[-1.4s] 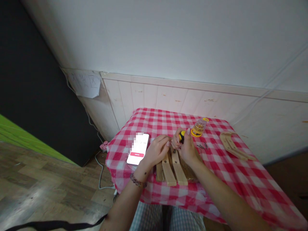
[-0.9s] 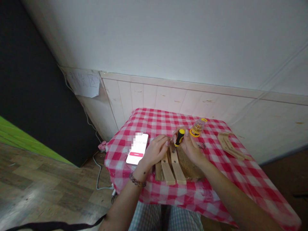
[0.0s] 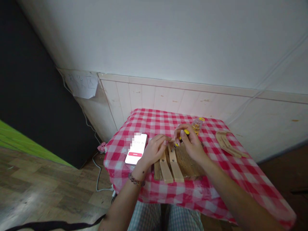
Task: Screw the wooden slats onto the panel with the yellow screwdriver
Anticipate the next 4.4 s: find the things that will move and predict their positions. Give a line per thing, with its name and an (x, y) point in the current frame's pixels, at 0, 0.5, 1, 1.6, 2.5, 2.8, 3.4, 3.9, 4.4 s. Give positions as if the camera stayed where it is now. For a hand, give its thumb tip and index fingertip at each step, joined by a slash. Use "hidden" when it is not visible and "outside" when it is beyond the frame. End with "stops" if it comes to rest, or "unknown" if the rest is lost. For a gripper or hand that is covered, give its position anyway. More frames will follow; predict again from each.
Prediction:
yellow and black screwdriver: (181, 139) (177, 140) (180, 138) (181, 140) (181, 139) (181, 139) (182, 138) (181, 139) (175, 139)
left hand: (167, 140)/(172, 142) (167, 141)/(172, 142) (168, 142)/(174, 141) (168, 143)/(174, 140) (186, 184)/(181, 174) (187, 180)/(184, 176) (168, 141)/(176, 140) (167, 142)/(172, 146) (166, 141)/(172, 143)
right hand: (181, 131)/(178, 132) (178, 134)/(175, 136) (187, 127)/(176, 130) (183, 134)/(183, 133) (181, 132)/(182, 132) (182, 133)/(183, 132) (186, 134)/(186, 132) (188, 134)/(182, 132) (177, 135)/(171, 133)

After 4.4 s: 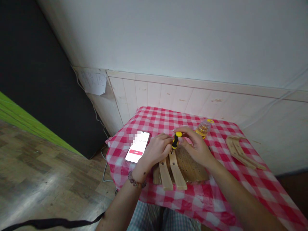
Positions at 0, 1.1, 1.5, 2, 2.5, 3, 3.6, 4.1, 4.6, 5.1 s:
yellow and black screwdriver: (176, 141) (182, 143) (185, 143) (183, 142) (179, 141) (180, 140) (178, 140) (176, 141) (179, 141) (175, 141)
left hand: (168, 142)/(175, 145) (172, 138)/(173, 147) (178, 134)/(176, 144) (175, 134)/(172, 146) (173, 133)/(173, 146) (173, 133)/(172, 145) (164, 129)/(174, 140) (169, 130)/(170, 142) stops
right hand: (178, 137)/(173, 134) (182, 140)/(181, 132) (184, 138)/(184, 132) (187, 140)/(182, 129) (175, 138)/(177, 133) (183, 136)/(176, 128) unknown

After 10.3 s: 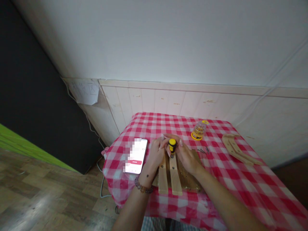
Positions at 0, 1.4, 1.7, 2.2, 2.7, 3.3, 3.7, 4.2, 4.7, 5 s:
left hand: (167, 140)/(167, 150) (159, 139)/(163, 143) unknown
right hand: (177, 140)/(162, 138) (161, 139)/(161, 138) (164, 135)/(166, 135) (169, 136)/(158, 134) (163, 136)/(159, 137) (165, 139)/(168, 138) (168, 138)/(163, 137) (163, 139)/(160, 140) (171, 134)/(162, 135) (171, 139)/(162, 139)

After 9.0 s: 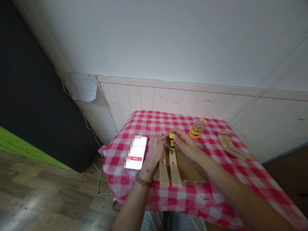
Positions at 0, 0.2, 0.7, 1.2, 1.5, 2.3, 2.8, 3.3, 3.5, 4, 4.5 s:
right hand: (172, 136)/(167, 136) (172, 138)/(170, 137) (177, 131)/(164, 136) (173, 137)/(172, 136) (176, 133)/(173, 133) (174, 135)/(174, 135) (177, 134)/(167, 140) (172, 139)/(168, 139) (171, 140)/(166, 139) (168, 136)/(171, 138) (176, 131)/(169, 142)

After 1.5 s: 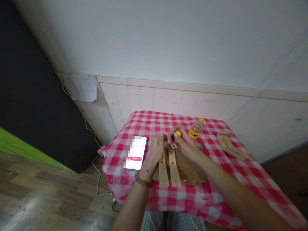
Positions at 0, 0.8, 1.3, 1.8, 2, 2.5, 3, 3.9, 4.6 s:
right hand: (175, 133)/(172, 133) (173, 135)/(174, 136) (177, 135)/(167, 140) (171, 139)/(167, 139) (170, 140)/(166, 140) (167, 136)/(171, 138) (176, 132)/(169, 142) (170, 135)/(172, 134) (172, 136)/(169, 139)

